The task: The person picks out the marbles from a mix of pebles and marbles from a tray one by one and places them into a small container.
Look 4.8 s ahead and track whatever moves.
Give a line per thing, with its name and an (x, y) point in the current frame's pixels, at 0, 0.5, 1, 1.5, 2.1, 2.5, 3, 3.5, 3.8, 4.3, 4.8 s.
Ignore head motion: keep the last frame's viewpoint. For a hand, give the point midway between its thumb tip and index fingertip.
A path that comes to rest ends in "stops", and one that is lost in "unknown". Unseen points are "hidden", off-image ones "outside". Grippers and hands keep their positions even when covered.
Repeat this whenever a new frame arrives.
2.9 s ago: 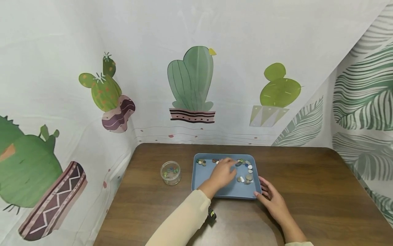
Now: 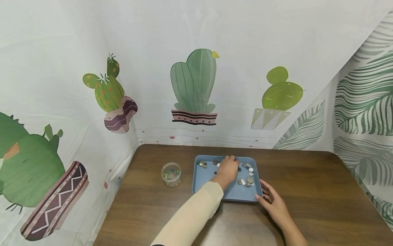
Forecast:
clear greenish glass marble: hidden hidden (236, 165) (238, 168) (230, 170) (223, 170) (207, 169) (191, 170) (181, 172) (171, 174) (168, 176)
left hand: (239, 166) (238, 166) (241, 166) (242, 170) (232, 172) (225, 172) (209, 170) (192, 171) (182, 172) (172, 175) (170, 176)

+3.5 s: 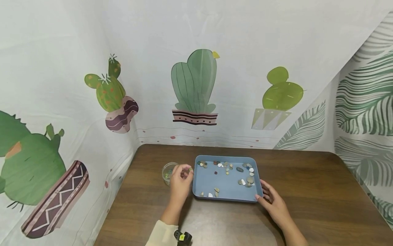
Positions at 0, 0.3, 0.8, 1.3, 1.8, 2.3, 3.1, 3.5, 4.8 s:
clear greenish glass marble: (191, 169) (181, 171) (171, 173) (169, 176) hidden hidden hidden hidden hidden
left hand: (193, 170) (182, 172) (173, 174) (170, 176) (170, 174) (171, 174) (193, 177) (204, 179) (236, 175)

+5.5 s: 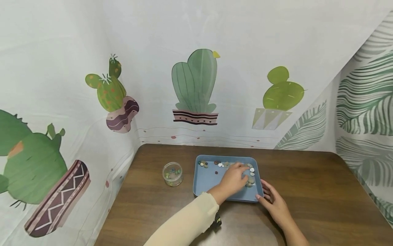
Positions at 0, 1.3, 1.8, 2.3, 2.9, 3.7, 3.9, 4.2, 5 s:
blue glass marble: hidden hidden hidden (249, 169) (248, 171) (242, 176) (240, 177) (234, 178) (208, 176)
left hand: (250, 171) (251, 171) (251, 174) (251, 176) (251, 176) (245, 177) (243, 179) (236, 179) (211, 177)

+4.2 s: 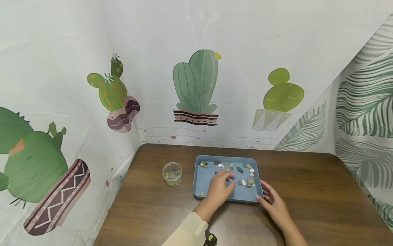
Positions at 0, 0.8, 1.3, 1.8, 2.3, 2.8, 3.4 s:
blue glass marble: (234, 178) (208, 176) (186, 171) (172, 171) (169, 173) hidden hidden
left hand: (236, 180) (211, 178) (187, 173) (172, 172) (170, 173) stops

